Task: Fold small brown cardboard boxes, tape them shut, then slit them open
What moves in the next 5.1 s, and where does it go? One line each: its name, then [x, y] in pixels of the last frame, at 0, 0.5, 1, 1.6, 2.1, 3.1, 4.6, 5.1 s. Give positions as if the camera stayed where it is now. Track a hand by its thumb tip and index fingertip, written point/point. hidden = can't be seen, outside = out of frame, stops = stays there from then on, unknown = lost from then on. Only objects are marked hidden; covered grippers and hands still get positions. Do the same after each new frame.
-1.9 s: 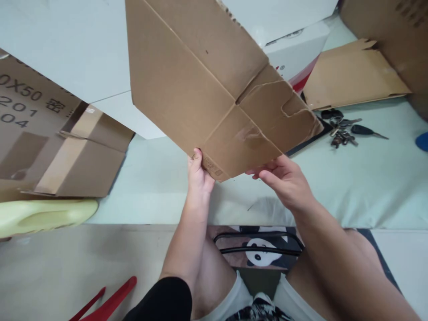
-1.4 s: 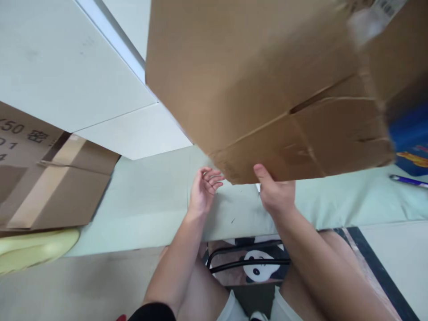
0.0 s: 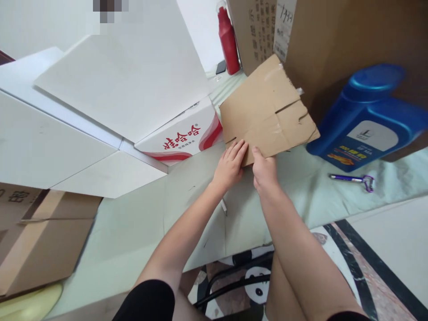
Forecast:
flattened brown cardboard box: [267, 111] [271, 100] [264, 104] [203, 145] stops
small brown cardboard box: [43, 250] [43, 250] [43, 250] [43, 250] [43, 250] [66, 254] [165, 216] [158, 219]
left hand: [239, 168]/[249, 145] [248, 143]/[254, 126] [250, 140]/[255, 132] [208, 180]/[211, 179] [140, 239]/[143, 228] [61, 261]/[36, 260] [144, 241]/[142, 264] [151, 236]/[147, 258]
right hand: [253, 145]/[253, 144] [253, 143]/[249, 136] [259, 141]/[252, 145] [231, 159]/[228, 163] [188, 248]/[188, 240] [190, 246]/[191, 238] [194, 208]/[177, 205] [174, 215]/[157, 194]

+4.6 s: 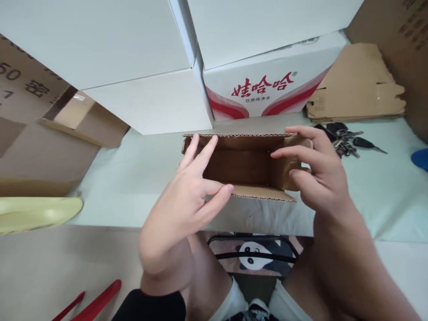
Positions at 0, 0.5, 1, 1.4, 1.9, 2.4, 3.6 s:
small brown cardboard box: [244, 166] [241, 166] [243, 159] [238, 159] [241, 160] [241, 161] [252, 182]
left hand: [227, 186]/[214, 210] [232, 183]/[218, 205] [204, 163]/[211, 183] [187, 143]/[192, 160] [217, 153]/[205, 143] [216, 154]/[210, 141] unknown
right hand: [291, 169]/[270, 159] [285, 168]/[275, 131] [263, 162]/[280, 128] [258, 169]/[278, 128] [264, 176]/[277, 132] [262, 189]/[260, 160] [281, 168]/[281, 146]

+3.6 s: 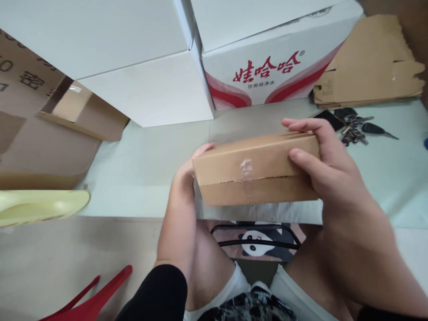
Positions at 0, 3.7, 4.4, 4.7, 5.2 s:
right hand: [284, 154]/[284, 131] [284, 148]/[282, 141] [284, 145]/[282, 142] [282, 145]/[280, 141] [282, 164]/[292, 166]

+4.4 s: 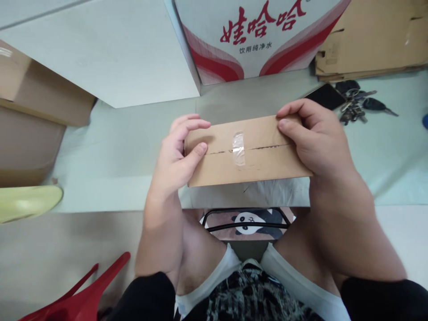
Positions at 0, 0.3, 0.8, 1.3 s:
left hand: [211, 144]/[214, 131] [239, 162]/[250, 149] [236, 162]/[243, 139] [234, 160]/[237, 133]
right hand: [281, 124]/[279, 120] [278, 124]/[276, 119] [276, 148]/[287, 150] [415, 64]/[401, 71]

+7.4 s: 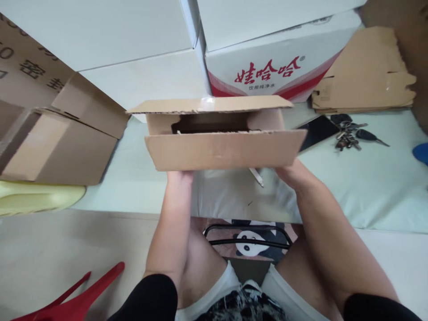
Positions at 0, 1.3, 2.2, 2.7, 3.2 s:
small brown cardboard box: [221, 136] [251, 102] [229, 108] [216, 109] [228, 104]
left hand: [172, 136]/[180, 131] [182, 140]/[190, 139] [189, 138]/[181, 133] [187, 137]/[169, 128] unknown
right hand: [265, 151]/[254, 139] [271, 154]/[267, 125] [287, 145]/[273, 115] [238, 177]/[264, 122] [258, 150]/[275, 122]

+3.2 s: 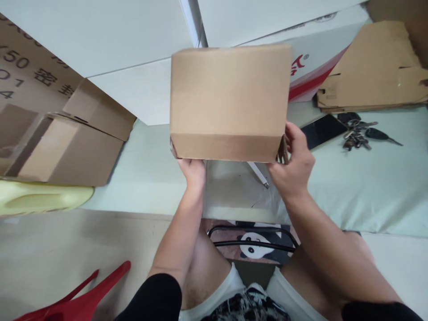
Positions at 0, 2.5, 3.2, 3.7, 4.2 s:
small brown cardboard box: [229, 105] [249, 188] [250, 188] [244, 197] [249, 191]
right hand: [260, 151]/[278, 122] [294, 156]/[292, 122] [284, 147]/[283, 148] [273, 154]/[268, 154] [278, 150]/[279, 142]

